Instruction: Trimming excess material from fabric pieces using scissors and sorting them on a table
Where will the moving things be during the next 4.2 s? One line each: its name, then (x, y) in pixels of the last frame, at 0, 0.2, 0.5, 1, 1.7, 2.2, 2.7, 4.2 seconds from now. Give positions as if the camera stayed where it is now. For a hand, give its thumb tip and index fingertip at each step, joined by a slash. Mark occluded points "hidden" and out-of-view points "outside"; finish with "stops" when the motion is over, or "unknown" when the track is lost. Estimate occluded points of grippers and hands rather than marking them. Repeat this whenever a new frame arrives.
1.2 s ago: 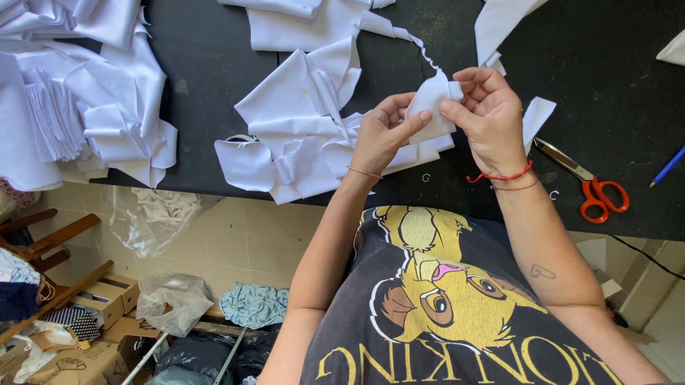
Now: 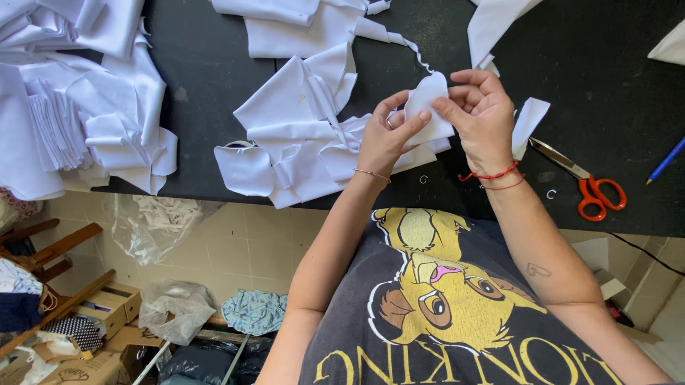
red-handled scissors: (584, 175) (584, 175) (582, 174) (596, 199) (434, 160) (438, 161) (442, 158) (444, 143)
small white fabric piece: (429, 107) (426, 102) (411, 103) (405, 100) (397, 99) (404, 101) (409, 106) (422, 110)
left hand: (424, 112)/(411, 96) (422, 109)/(405, 112) (411, 107)/(409, 95) (413, 113)/(404, 97) (407, 112)/(389, 96) (411, 116)/(394, 98) (421, 119)/(404, 122) (428, 130)/(417, 110)
right hand: (434, 100)/(455, 78) (466, 117)/(477, 93) (596, 212)/(601, 181) (582, 230)/(578, 219) (427, 194)/(431, 165) (425, 196)/(433, 165) (430, 192)/(430, 160) (425, 171)/(434, 146)

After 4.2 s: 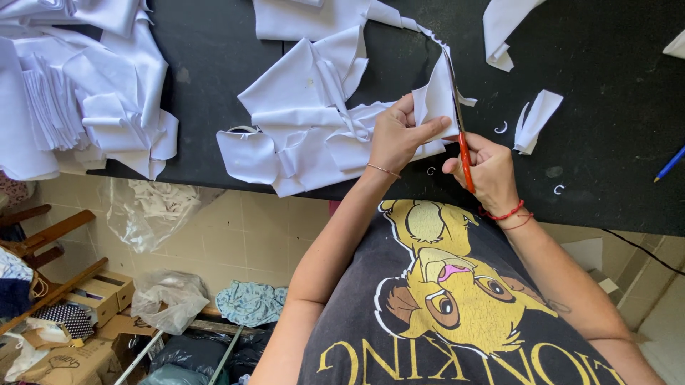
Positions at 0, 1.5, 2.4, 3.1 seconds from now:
red-handled scissors: (461, 130) (458, 157) (466, 140) (475, 137)
small white fabric piece: (437, 98) (410, 124) (424, 112) (420, 108)
left hand: (442, 119)/(430, 99) (419, 120)/(416, 116) (435, 122)/(434, 108) (432, 114)/(418, 104)
right hand: (438, 161)/(447, 136) (448, 194)/(450, 158) (447, 182)/(449, 142) (463, 168)/(460, 158)

